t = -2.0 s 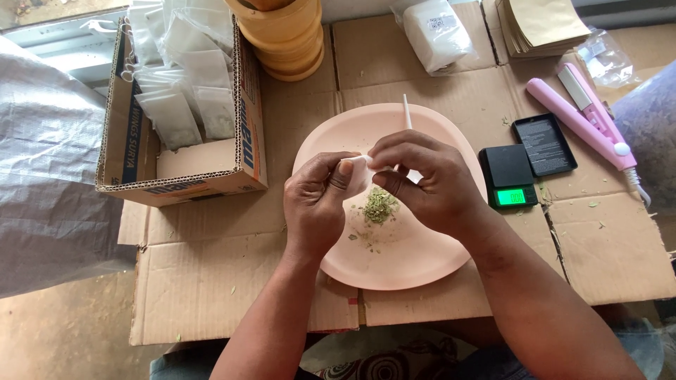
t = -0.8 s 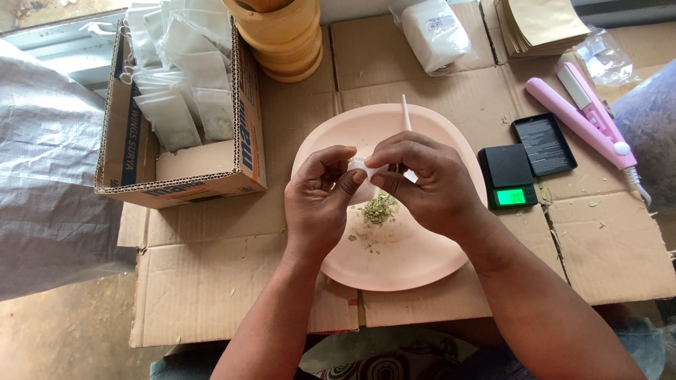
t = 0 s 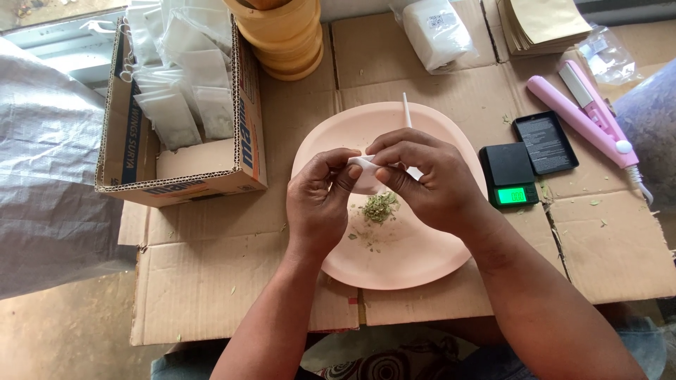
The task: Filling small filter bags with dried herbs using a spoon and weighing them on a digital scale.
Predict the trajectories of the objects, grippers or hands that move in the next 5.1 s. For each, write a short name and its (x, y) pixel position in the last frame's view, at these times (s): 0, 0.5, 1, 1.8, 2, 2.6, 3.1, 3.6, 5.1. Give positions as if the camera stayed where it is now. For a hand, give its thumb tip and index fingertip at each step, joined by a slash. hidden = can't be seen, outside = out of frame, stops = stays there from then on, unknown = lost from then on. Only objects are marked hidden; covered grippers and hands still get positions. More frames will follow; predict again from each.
white filter bag with herbs: (364, 174) (366, 176) (370, 176) (379, 174) (391, 170) (528, 149) (519, 155) stops
left hand: (361, 166)/(360, 152) (358, 164)/(360, 156) (356, 163)/(359, 156) (377, 177)/(371, 161) (380, 184)/(367, 153) (361, 171)/(357, 149) stops
right hand: (373, 167)/(373, 169) (374, 169)/(377, 173) (378, 160)/(373, 162) (388, 156)/(387, 147) (407, 152)/(408, 141) (545, 148)/(571, 138) (554, 140)/(575, 125) (578, 113)/(579, 110) (547, 138)/(559, 129)

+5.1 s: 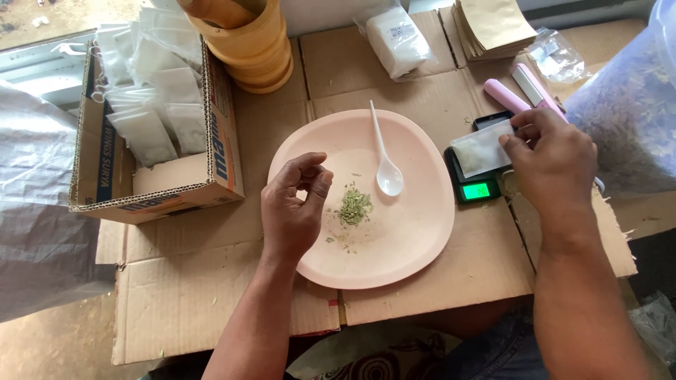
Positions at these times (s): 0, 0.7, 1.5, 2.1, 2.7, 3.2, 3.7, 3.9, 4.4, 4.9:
white filter bag with herbs: (483, 149) (328, 170) (325, 162) (323, 159) (322, 167) (322, 175) (325, 187) stops
left hand: (327, 175)/(324, 158) (341, 188)/(321, 151) (326, 170)/(319, 149) (327, 187)/(297, 138) (323, 182)/(310, 159) (320, 182)/(312, 161) (320, 186)/(321, 171) (325, 188)/(324, 167) (330, 185)/(322, 165) (331, 185)/(326, 171)
right hand: (504, 135)/(514, 126) (327, 167)/(333, 152) (331, 163)/(338, 163) (350, 144)/(351, 156) (340, 154)/(344, 166) (351, 158)/(351, 156) (337, 181)/(332, 164) (325, 203)/(324, 168) (325, 194)/(329, 175) (324, 195)/(328, 174)

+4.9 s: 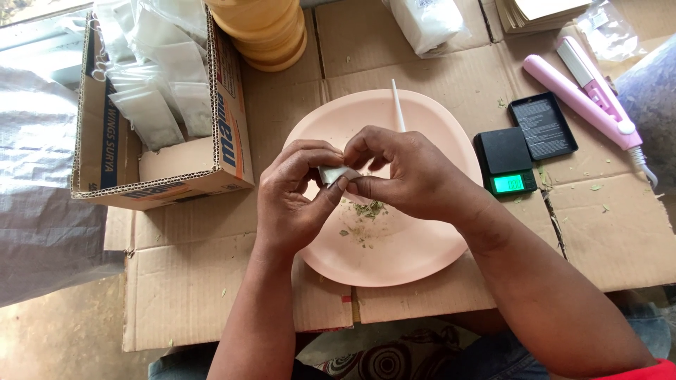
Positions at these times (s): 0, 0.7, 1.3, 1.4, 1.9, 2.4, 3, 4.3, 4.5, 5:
white filter bag with herbs: (338, 176) (338, 176) (340, 178) (342, 180) (343, 183) (341, 181) (342, 156) (361, 147) (360, 150) (428, 119)
left hand: (349, 175)/(343, 159) (349, 173)/(342, 159) (351, 174)/(343, 160) (352, 175)/(344, 159) (350, 175)/(343, 161) (349, 174)/(343, 159) (335, 163)/(324, 150) (337, 161)/(333, 136) (350, 169)/(335, 135) (337, 161)/(334, 137)
right hand: (340, 185)/(346, 162) (341, 185)/(345, 165) (346, 186)/(346, 166) (348, 186)/(348, 167) (350, 184)/(350, 158) (350, 184)/(349, 161) (359, 147)/(363, 112) (365, 142)/(367, 122) (364, 141)/(364, 118) (439, 115)/(452, 84)

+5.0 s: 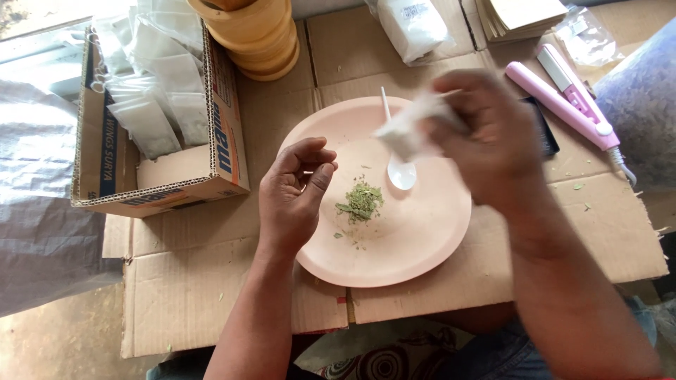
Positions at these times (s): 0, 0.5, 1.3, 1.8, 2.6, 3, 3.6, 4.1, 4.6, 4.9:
white filter bag with herbs: (414, 126) (500, 138) (500, 146) (500, 146) (500, 146) (500, 146) (501, 144) (388, 162) (338, 171) (328, 171)
left hand: (329, 167)/(325, 144) (334, 172)/(331, 149) (335, 173)/(332, 151) (335, 172)/(332, 151) (334, 173)/(333, 152) (335, 173)/(334, 153) (333, 173)/(332, 151) (345, 189)/(329, 140) (340, 184)/(324, 153) (317, 167)/(305, 140)
right hand: (423, 122)/(434, 93) (512, 130)/(531, 100) (551, 114)/(557, 112) (554, 113)/(555, 113) (549, 114)/(552, 115) (539, 120)/(547, 120) (524, 129)/(538, 118) (400, 147)/(405, 118) (349, 152)/(365, 134) (346, 153)/(346, 145)

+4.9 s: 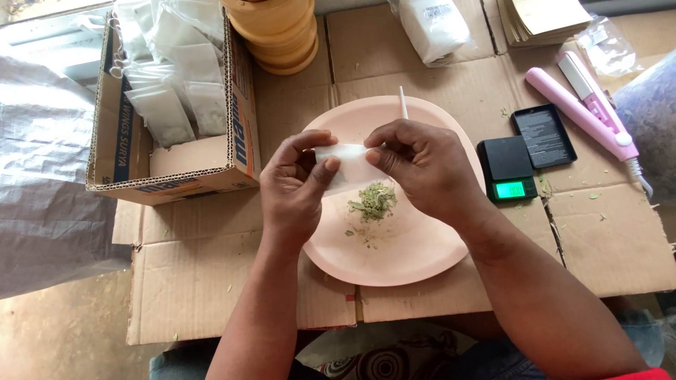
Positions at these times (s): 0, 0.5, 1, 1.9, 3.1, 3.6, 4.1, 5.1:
white filter bag with herbs: (348, 166) (346, 162) (343, 169) (345, 171) (510, 144) (516, 159) stops
left hand: (337, 161)/(325, 133) (354, 173)/(336, 140) (354, 172)/(338, 144) (355, 169)/(345, 145) (360, 177)/(357, 151) (360, 175)/(358, 149) stops
right hand: (367, 148)/(367, 140) (367, 138)/(364, 137) (359, 156)/(357, 134) (364, 159)/(357, 128) (524, 131)/(530, 115) (541, 130)/(555, 130) (557, 96)/(560, 99) (547, 100)/(551, 104)

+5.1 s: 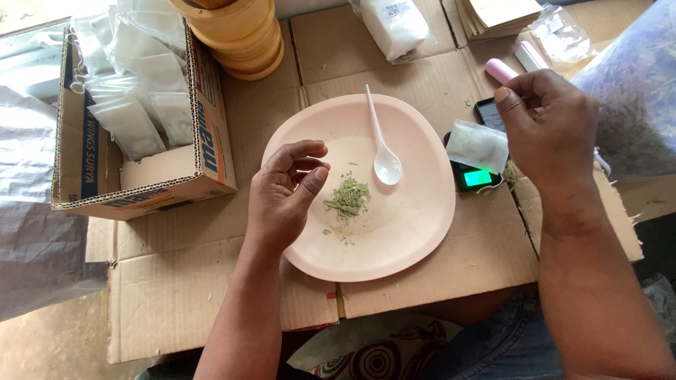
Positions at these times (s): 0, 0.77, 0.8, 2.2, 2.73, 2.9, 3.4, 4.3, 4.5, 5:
white filter bag with herbs: (477, 147) (477, 146) (477, 146) (421, 173) (336, 142) (334, 145) (325, 164) (326, 170) (327, 168) (329, 162)
left hand: (325, 170)/(323, 148) (324, 170)/(322, 149) (324, 170)/(322, 149) (352, 188)/(332, 124) (330, 167)/(312, 133) (332, 166)/(327, 141) (320, 160)/(318, 156) (323, 162)/(324, 164) stops
right hand: (501, 88)/(505, 92) (497, 143)/(501, 129) (497, 143)/(500, 129) (435, 151)/(422, 130) (361, 145)/(354, 105) (353, 135)/(351, 104) (329, 158)/(338, 154) (327, 164)/(332, 165) (325, 164)/(334, 161) (332, 155)/(338, 156)

